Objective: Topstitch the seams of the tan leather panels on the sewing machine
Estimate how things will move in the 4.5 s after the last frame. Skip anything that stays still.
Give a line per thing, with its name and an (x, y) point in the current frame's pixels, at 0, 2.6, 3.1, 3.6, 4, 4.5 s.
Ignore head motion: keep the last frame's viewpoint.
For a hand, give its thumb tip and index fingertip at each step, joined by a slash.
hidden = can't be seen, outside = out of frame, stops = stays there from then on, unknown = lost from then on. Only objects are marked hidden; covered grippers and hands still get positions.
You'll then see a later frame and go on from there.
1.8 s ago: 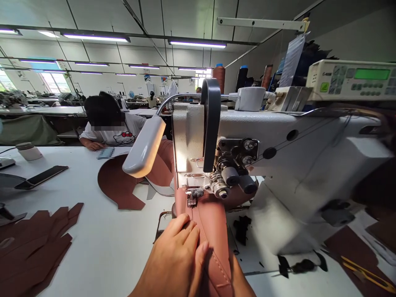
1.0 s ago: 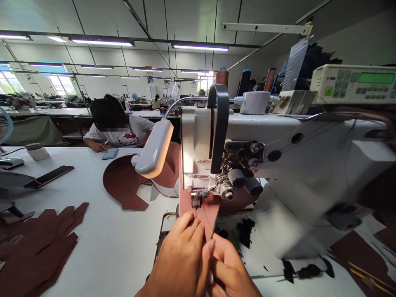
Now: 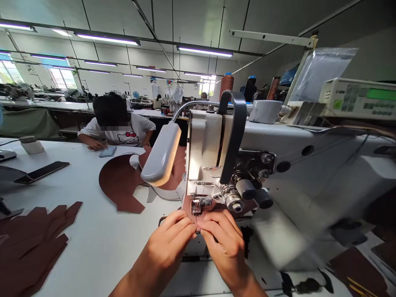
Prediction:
tan leather panel with grey backing: (193, 208) (163, 173) stops
tan leather panel with grey backing: hidden hidden hidden outside (215, 262) (215, 250)
left hand: (191, 233)/(203, 233) outside unknown

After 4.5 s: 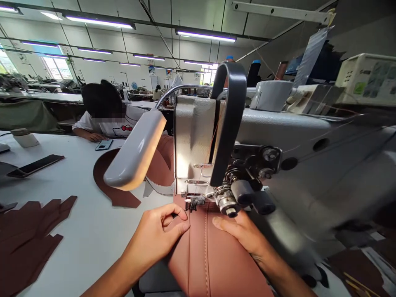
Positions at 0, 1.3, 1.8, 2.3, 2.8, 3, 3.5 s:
tan leather panel with grey backing: (207, 252) (200, 253) (202, 246) (199, 242) (200, 244) stops
left hand: (188, 223)/(184, 224) (184, 241)/(189, 241) (180, 228)/(192, 221) (179, 227)/(188, 221) (177, 228)/(187, 220) (179, 225)/(187, 218) (181, 226)/(189, 220)

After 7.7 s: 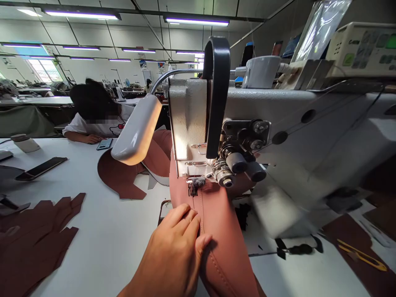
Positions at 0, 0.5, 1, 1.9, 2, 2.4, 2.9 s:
tan leather panel with grey backing: (213, 221) (210, 217) (205, 211) (185, 190) stops
left hand: (202, 232)/(202, 245) (201, 231)/(203, 241) (201, 229)/(204, 234) (197, 225)/(206, 226) (196, 223)/(207, 220) (194, 220)/(203, 209) (181, 214)/(192, 210)

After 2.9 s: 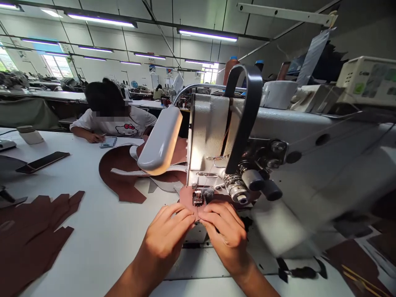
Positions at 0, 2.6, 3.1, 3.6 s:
tan leather panel with grey backing: (191, 200) (159, 170) stops
tan leather panel with grey backing: hidden hidden (224, 284) (209, 247)
left hand: (188, 223)/(199, 221) outside/(13, 284) outside (204, 225)/(188, 233)

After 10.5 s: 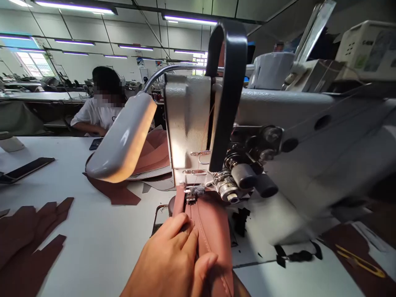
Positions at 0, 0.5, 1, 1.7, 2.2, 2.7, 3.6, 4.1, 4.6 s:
tan leather panel with grey backing: (209, 227) (213, 226) (204, 215) (193, 205) (187, 203) (182, 199) (157, 155) stops
left hand: (205, 252)/(202, 259) (207, 248)/(203, 253) (202, 239)/(203, 246) (201, 238)/(205, 231) (184, 236)/(194, 221) (182, 227)/(192, 225) (179, 210)/(190, 207) (179, 207)/(189, 211) (178, 207)/(188, 213)

